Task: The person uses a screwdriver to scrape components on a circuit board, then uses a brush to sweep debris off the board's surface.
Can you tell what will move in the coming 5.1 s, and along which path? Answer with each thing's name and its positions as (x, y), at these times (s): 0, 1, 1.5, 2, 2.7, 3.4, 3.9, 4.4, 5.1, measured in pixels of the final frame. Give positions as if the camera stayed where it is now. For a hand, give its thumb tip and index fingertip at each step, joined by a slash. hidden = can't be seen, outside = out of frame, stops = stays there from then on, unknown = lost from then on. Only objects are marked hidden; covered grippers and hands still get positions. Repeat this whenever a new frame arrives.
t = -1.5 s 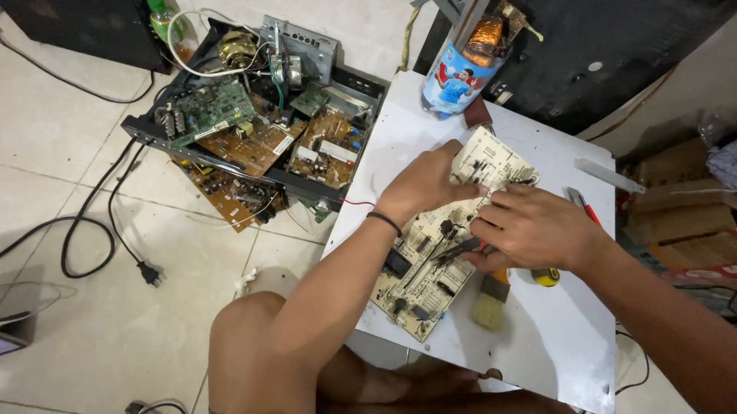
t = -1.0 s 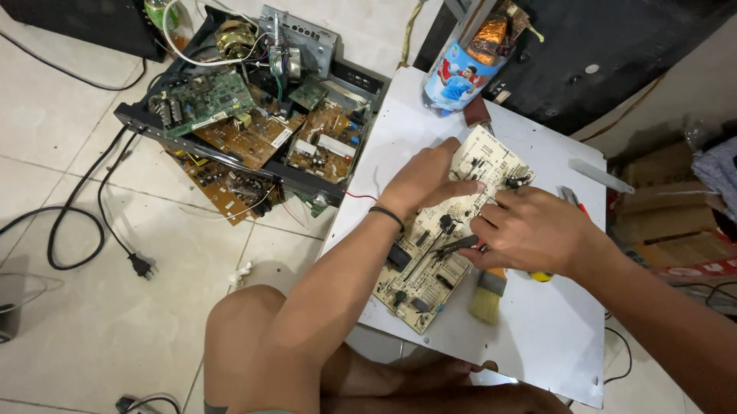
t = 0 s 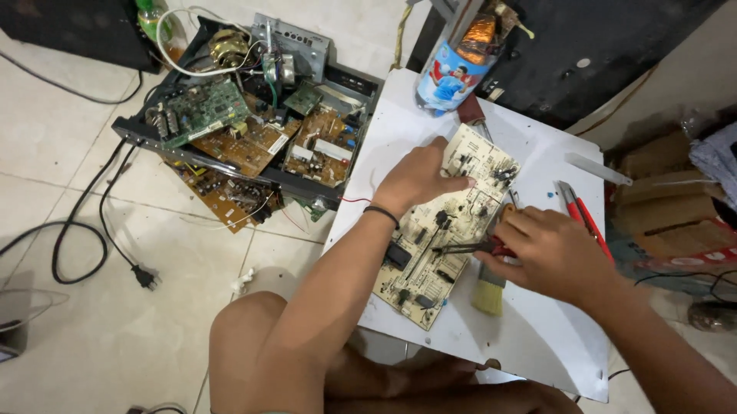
red-handled needle-nose pliers: (480, 246) (470, 249) (472, 247) (511, 211) (511, 185) (508, 181) (526, 176) (513, 181) (509, 183)
small dark electronic component: hidden hidden hidden hidden (477, 167) (474, 159) (477, 151) (486, 154) (489, 156)
left hand: (473, 184)/(445, 162) (481, 179)/(450, 148) (479, 178)/(447, 149) (476, 174)/(441, 148) (482, 154)/(472, 165) (475, 153)/(473, 149) (474, 152)/(479, 137) (485, 159)/(492, 143) (487, 167)/(490, 139)
right hand: (478, 258)/(500, 235) (463, 260)/(490, 252) (465, 264)/(491, 248) (506, 219)/(515, 223) (501, 186)/(526, 184) (496, 187)/(524, 179) (515, 180)/(535, 173) (502, 183)/(516, 188) (499, 185)/(507, 198)

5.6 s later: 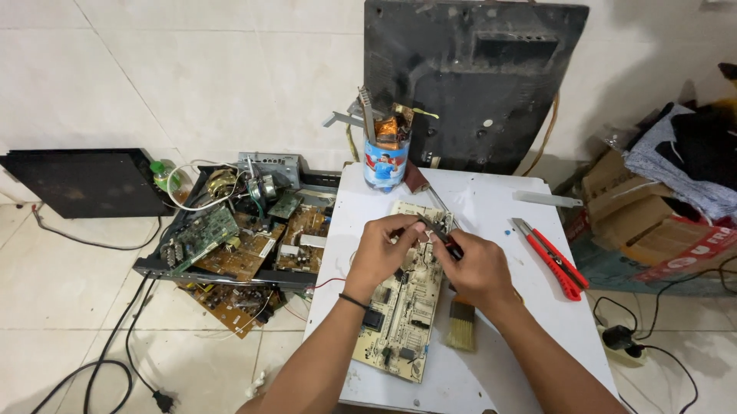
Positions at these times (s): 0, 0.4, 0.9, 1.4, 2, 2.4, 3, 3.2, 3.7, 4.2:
small dark electronic component: (421, 225) (420, 223) (415, 223) (415, 225) (415, 219) (419, 219) (418, 219) (418, 220) (418, 218) (415, 212)
left hand: (421, 224)/(430, 224) (415, 219)/(425, 222) (413, 220)/(422, 238) (417, 225)/(421, 240) (414, 220)/(425, 234) (418, 220)/(424, 211) (416, 222)/(423, 211) (416, 220)/(421, 210) (416, 219)/(422, 210) (409, 211)/(417, 204)
right hand: (437, 240)/(450, 258) (431, 238)/(442, 261) (441, 241)/(452, 243) (436, 241)/(452, 247) (439, 238)/(453, 247) (441, 241)/(452, 249) (440, 240)/(454, 245) (436, 239)/(454, 249) stops

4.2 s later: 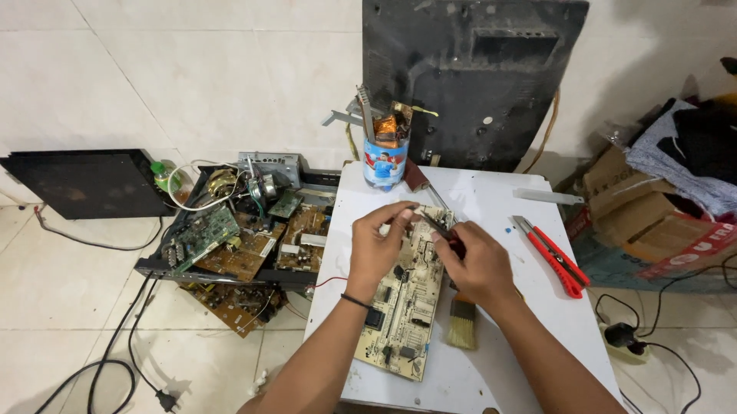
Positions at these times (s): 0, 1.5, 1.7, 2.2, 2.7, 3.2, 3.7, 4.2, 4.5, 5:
red-handled needle-nose pliers: (447, 235) (447, 237) (446, 237) (442, 242) (450, 240) (453, 241) (456, 236) (457, 238) (445, 219) (412, 151)
left hand: (408, 210)/(417, 203) (412, 216)/(424, 216) (413, 216)/(426, 221) (408, 220)/(416, 236) (417, 221)/(423, 234) (425, 225)/(423, 212) (400, 211)/(415, 230) (416, 223)/(426, 213) (405, 214)/(408, 204) (400, 208)/(402, 203)
right hand: (440, 235)/(450, 251) (439, 239)/(458, 256) (437, 239)/(456, 259) (435, 242)/(450, 264) (439, 239)/(458, 263) (441, 238)/(458, 264) (443, 235)/(463, 263) (443, 236)/(463, 259) (435, 221)/(453, 247) (404, 154)/(427, 162)

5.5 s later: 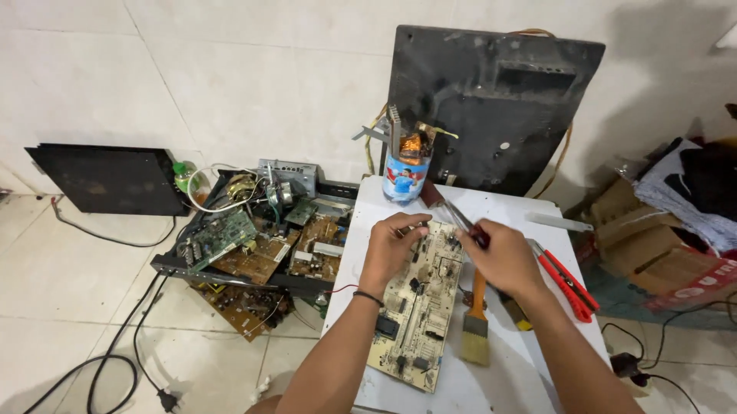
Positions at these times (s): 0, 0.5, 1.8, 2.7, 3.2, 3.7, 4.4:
red-handled needle-nose pliers: (471, 230) (471, 246) (469, 257) (468, 258) (470, 256) (441, 164) (471, 247)
small dark electronic component: (424, 225) (435, 229) (445, 239) hidden hidden hidden hidden
left hand: (430, 229)/(432, 214) (436, 229)/(445, 221) (443, 238)/(451, 236) (443, 237)/(445, 234) (431, 223)/(438, 223) (406, 216)/(411, 217) (443, 237)/(435, 228)
right hand: (462, 237)/(471, 249) (466, 250)/(479, 256) (457, 257)/(476, 281) (458, 252)/(477, 284) (459, 254)/(477, 281) (437, 167)/(445, 181) (459, 258)/(469, 256)

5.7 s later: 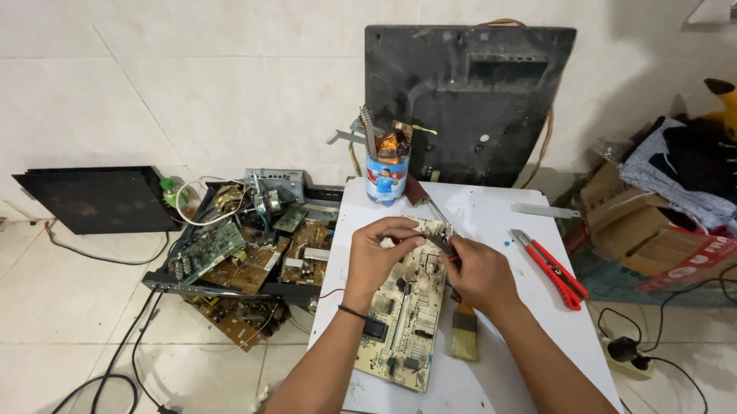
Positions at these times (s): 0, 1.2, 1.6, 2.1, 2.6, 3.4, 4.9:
small dark electronic component: (421, 235) (410, 225) (415, 230) (416, 234) (417, 234) (415, 226) (425, 232)
left hand: (422, 240)/(418, 222) (406, 223)/(408, 216) (410, 230)/(413, 225) (412, 234)/(415, 227) (416, 232)/(428, 236) (409, 228)/(416, 224) (420, 236)/(426, 231)
right hand: (443, 256)/(450, 252) (444, 251)/(453, 242) (450, 251)/(457, 239) (450, 252)/(454, 240) (448, 257)/(456, 252) stops

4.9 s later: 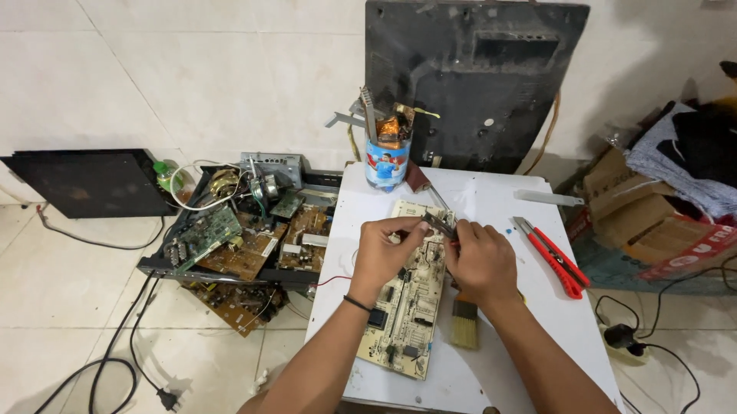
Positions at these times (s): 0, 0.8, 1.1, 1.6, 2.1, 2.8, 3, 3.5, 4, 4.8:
small dark electronic component: (426, 220) (427, 220) (425, 219) (422, 218) (404, 207) (414, 217) stops
left hand: (422, 224)/(428, 219) (426, 223)/(432, 215) (424, 222)/(429, 216) (420, 221)/(420, 213) (403, 211)/(402, 202) (415, 219)/(414, 209) (415, 220)/(416, 211) (413, 218)/(418, 212) (414, 216)/(417, 219) (411, 220)/(419, 210)
right hand: (448, 238)/(459, 240) (440, 244)/(451, 260) (444, 237)/(454, 244) (442, 244)/(453, 240) (444, 243)/(449, 228) (448, 247)/(457, 238) (450, 245)/(459, 239) (450, 248)/(460, 253) (450, 247)/(460, 254) (447, 242)/(459, 232)

